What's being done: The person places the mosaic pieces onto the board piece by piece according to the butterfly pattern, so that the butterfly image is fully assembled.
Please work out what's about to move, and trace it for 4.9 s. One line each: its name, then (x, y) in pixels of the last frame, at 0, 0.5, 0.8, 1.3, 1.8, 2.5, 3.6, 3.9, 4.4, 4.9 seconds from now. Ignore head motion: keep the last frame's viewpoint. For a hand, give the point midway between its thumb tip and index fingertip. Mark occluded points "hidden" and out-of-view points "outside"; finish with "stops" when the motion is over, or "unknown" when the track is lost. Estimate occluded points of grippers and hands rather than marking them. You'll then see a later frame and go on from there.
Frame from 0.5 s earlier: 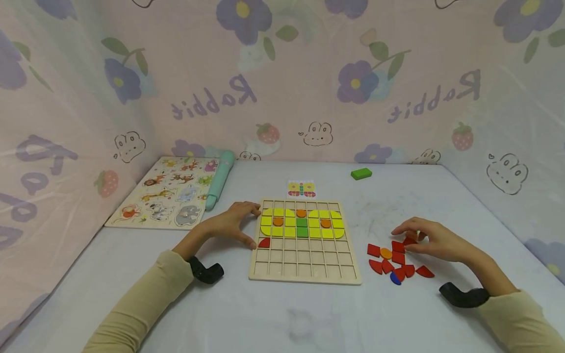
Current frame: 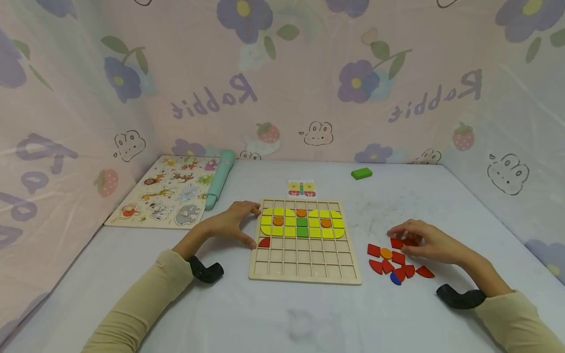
red square tile: (396, 243) (393, 238) (367, 225) (300, 235) (280, 239) (276, 243) stops
right hand: (399, 246) (397, 242) (369, 228) (302, 237) (280, 241) (277, 244) (335, 227) (366, 237) (377, 252) (371, 248)

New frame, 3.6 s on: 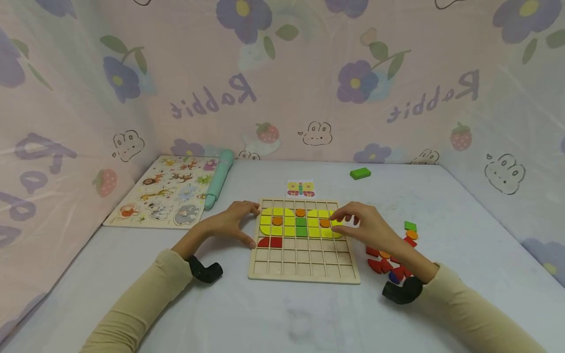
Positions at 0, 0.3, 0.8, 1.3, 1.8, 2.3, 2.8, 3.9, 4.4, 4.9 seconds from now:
red square tile: (372, 250) (372, 250) (372, 250) (368, 244) (319, 235) (291, 240) stops
right hand: (334, 227) (365, 236) (376, 251) (370, 247) (321, 239) (292, 243) (289, 246) (361, 221) (409, 227) (418, 228)

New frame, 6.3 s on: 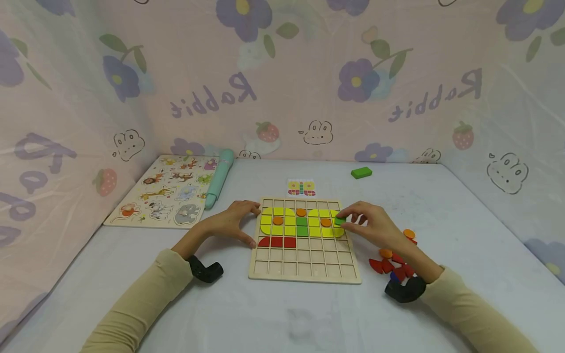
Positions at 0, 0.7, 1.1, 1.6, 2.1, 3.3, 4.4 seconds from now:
green square tile: (340, 221) (304, 242) stops
red square tile: (410, 243) (410, 243) (410, 243) (410, 243) hidden (410, 243) (378, 226)
right hand: (343, 223) (306, 246) (306, 249) (307, 247) (351, 233) (419, 243) (382, 231)

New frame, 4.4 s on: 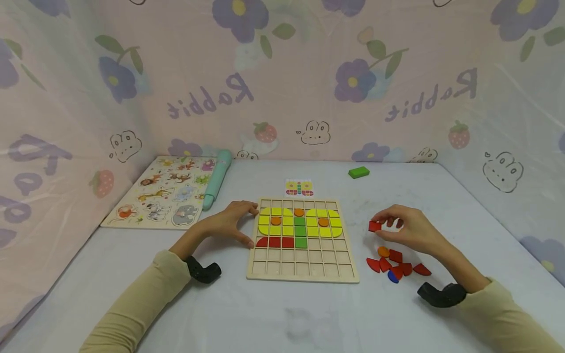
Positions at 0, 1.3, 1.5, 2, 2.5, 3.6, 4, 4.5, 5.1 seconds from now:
red square tile: (375, 226) (314, 243) stops
red square tile: (395, 255) (395, 255) (395, 255) (395, 255) (395, 255) (395, 252) (385, 239) (340, 229) (327, 239)
right hand: (379, 230) (317, 246) (316, 246) (320, 240) (368, 236) (399, 254) (387, 245) (342, 233) (328, 243)

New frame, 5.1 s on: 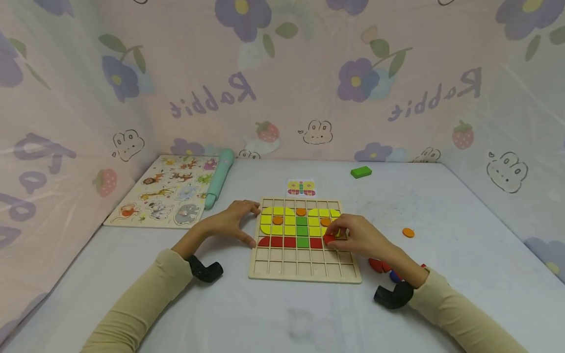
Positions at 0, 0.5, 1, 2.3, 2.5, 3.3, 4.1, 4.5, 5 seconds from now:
red quarter-circle tile: (425, 270) (425, 270) (425, 270) (425, 270) (424, 269) (367, 240) (349, 246) (347, 244) (342, 244)
right hand: (330, 243) (331, 245) (331, 245) (426, 273) (427, 272) (369, 244) (351, 249) (350, 247) (347, 245)

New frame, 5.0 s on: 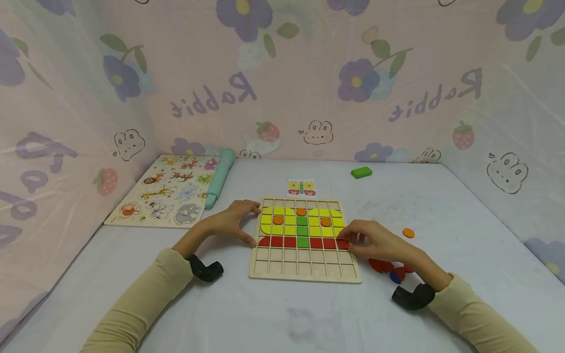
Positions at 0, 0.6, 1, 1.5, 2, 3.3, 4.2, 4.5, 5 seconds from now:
red quarter-circle tile: (410, 266) (410, 266) (410, 266) (410, 266) (410, 266) (354, 239) (270, 249) (264, 250) (262, 251)
right hand: (347, 245) (345, 246) (370, 239) (413, 266) (415, 268) (358, 244) (270, 253) (263, 254) (262, 254)

